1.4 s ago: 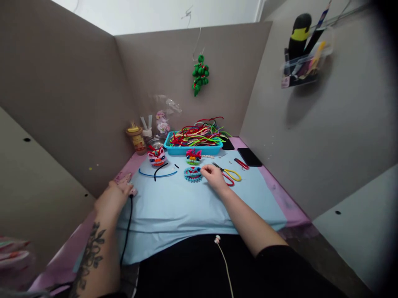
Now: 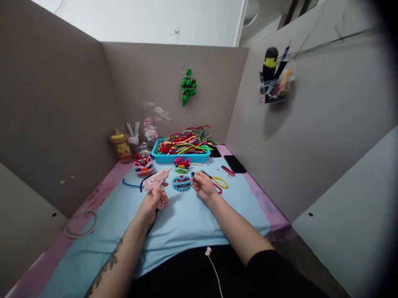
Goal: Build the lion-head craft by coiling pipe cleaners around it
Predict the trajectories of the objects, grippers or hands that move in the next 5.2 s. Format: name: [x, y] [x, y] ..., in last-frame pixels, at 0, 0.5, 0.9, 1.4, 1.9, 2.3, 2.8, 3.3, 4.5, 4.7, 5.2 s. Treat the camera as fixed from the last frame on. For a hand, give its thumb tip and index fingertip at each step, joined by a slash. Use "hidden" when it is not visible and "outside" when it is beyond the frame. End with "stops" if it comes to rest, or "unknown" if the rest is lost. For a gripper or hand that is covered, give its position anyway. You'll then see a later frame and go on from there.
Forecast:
pink hot glue gun: [155, 182] [178, 191] [182, 194] [182, 194] [183, 194] [183, 194] [185, 197] hidden [104, 199] stops
small blue pipe-cleaner coil: [193, 174] [205, 181] [205, 185] [204, 185] [205, 184] [204, 184] [202, 182] [201, 180] [190, 176] stops
left hand: [163, 187]/[166, 185] [177, 206]/[185, 201] [183, 208]/[187, 206] [184, 208]/[186, 210] [184, 207]/[186, 210] [186, 208]/[188, 207] [187, 210]/[191, 207] unknown
right hand: [194, 177]/[195, 177] [202, 182]/[203, 184] [203, 186]/[203, 188] [204, 187]/[203, 189] [204, 184]/[203, 187] [204, 184]/[203, 187] [203, 183]/[202, 186] [203, 180]/[203, 183] [190, 176]/[191, 178] [191, 177]/[192, 178] [190, 180]/[191, 183]

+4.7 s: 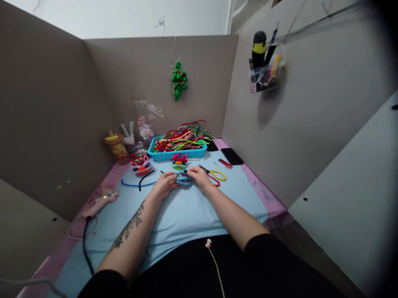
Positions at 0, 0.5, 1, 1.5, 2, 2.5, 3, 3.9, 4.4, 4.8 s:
blue lion-head craft: [183, 179] [184, 179] [184, 179] [183, 178] [179, 169] [177, 169] [179, 172] [179, 176] [179, 181] [179, 181]
left hand: [177, 175]/[174, 173] [181, 178]/[176, 171] [182, 179]/[177, 171] [183, 179]/[177, 171] [179, 176]/[174, 168] [179, 175]/[174, 167] [176, 174]/[174, 168] [176, 174]/[173, 167] [170, 179]/[165, 165] [154, 173]/[155, 173]
right hand: [187, 173]/[189, 174] [187, 176]/[188, 179] [189, 177]/[188, 179] [190, 177]/[190, 179] [187, 176]/[183, 173] [181, 180]/[178, 172] [190, 172]/[189, 165] [187, 178]/[189, 166] [190, 176]/[191, 169] [193, 169]/[197, 171]

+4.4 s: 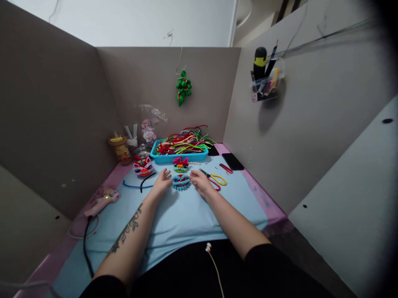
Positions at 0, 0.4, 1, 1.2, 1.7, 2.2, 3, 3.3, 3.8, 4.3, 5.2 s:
short black pipe-cleaner piece: [164, 174] [164, 174] [165, 175] [172, 165] [182, 181] stops
left hand: [172, 182]/[167, 168] [156, 175]/[157, 175] [164, 173]/[164, 174] [171, 170]/[171, 171] [184, 182]/[181, 185] [184, 182]/[181, 185] [184, 183]/[182, 186] [186, 183]/[185, 185] [186, 183]/[186, 183] [186, 184]/[185, 185] [184, 182]/[182, 185]
right hand: [191, 179]/[192, 172] [194, 173]/[198, 175] [193, 175]/[194, 174] [193, 174]/[192, 172] [184, 182]/[181, 182] [186, 182]/[183, 184] [186, 182]/[184, 183] [186, 181]/[186, 183] [186, 180]/[185, 180] [187, 181]/[183, 182] [186, 182]/[182, 182]

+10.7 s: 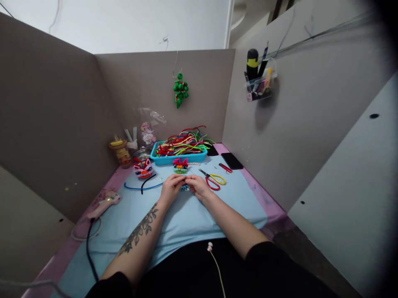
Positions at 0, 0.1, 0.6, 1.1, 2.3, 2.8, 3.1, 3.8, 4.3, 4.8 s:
short black pipe-cleaner piece: [185, 178] [185, 178] [184, 179] [186, 178] [185, 193] [185, 193] [185, 193] hidden hidden hidden
long blue pipe cleaner: [143, 189] [143, 189] [143, 189] [143, 189] [143, 189] [138, 189] [130, 185] [147, 198] [181, 181] [180, 181]
left hand: [183, 181]/[187, 178] [183, 181]/[187, 179] [183, 181]/[185, 180] [179, 179]/[179, 172] [158, 179]/[158, 178] [156, 179]/[158, 178] [137, 173]/[139, 170] [178, 182]/[181, 181] [182, 183]/[184, 181] [182, 183]/[184, 182]
right hand: [185, 181]/[187, 182] [186, 181]/[187, 181] [184, 180]/[186, 182] [187, 178]/[187, 179] [193, 179]/[191, 179] [192, 182]/[188, 182] [190, 183]/[186, 184] [185, 193]/[184, 194] [187, 181]/[186, 182] [187, 182]/[186, 183]

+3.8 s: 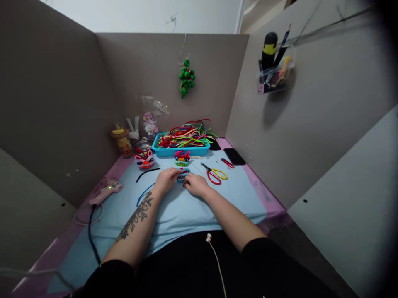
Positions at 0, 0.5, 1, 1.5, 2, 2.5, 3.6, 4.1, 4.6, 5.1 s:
long blue pipe cleaner: [150, 187] [185, 172] stops
right hand: [185, 185]/[184, 186] [188, 173]/[187, 174] [188, 174]/[187, 175] [189, 173]/[188, 175] [187, 175]/[186, 176] [188, 173]/[188, 176] [188, 172]/[187, 172] [188, 174]/[186, 176] stops

